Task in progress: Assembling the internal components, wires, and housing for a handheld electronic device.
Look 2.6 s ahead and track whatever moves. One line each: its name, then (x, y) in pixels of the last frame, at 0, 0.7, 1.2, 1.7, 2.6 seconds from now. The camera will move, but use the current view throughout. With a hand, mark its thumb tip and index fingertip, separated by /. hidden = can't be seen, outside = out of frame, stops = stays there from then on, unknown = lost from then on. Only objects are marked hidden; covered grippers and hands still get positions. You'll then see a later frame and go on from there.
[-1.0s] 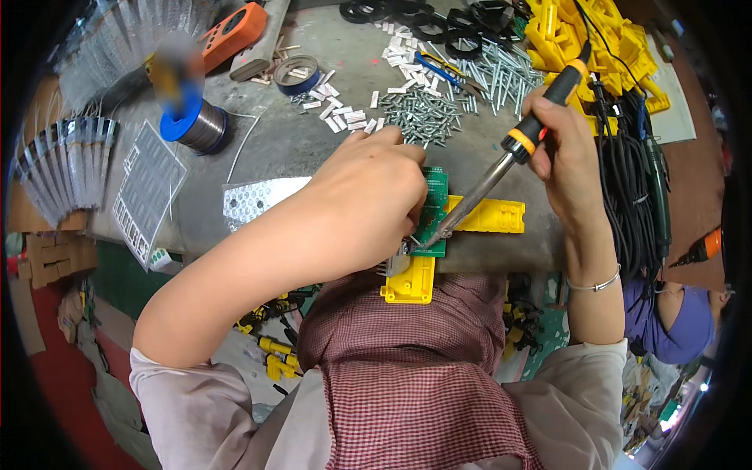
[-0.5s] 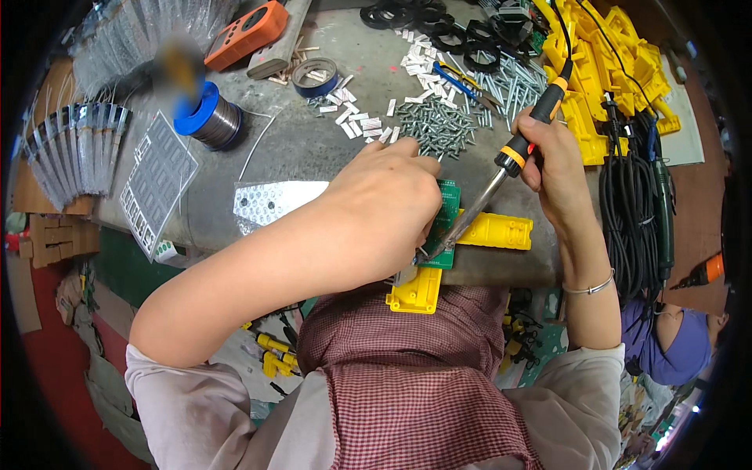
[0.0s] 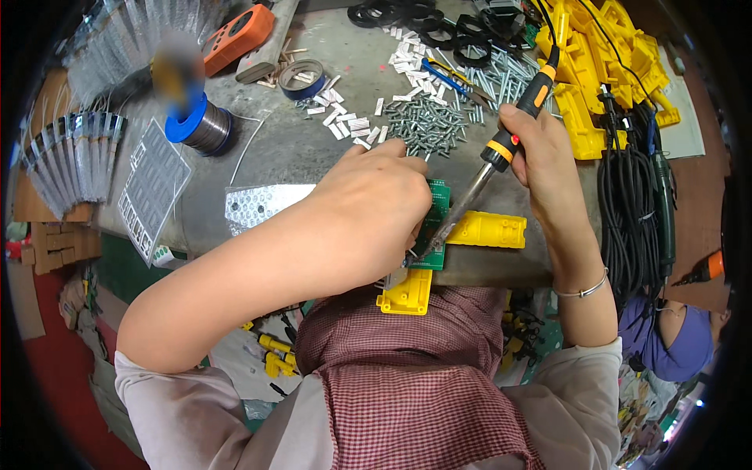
black and orange soldering iron: (501, 149) (498, 150) (507, 154) (513, 159) (543, 147)
short white wire: (412, 253) (412, 253) (411, 254) (414, 255) (400, 241)
left hand: (399, 234)/(397, 229) (397, 236)/(395, 229) (396, 235)/(391, 230) (396, 232)/(392, 230) (393, 192)/(388, 179)
right hand: (502, 104)/(506, 131) (503, 107)/(503, 131) (516, 116)/(510, 124) (527, 118)/(517, 121) (559, 109)/(545, 108)

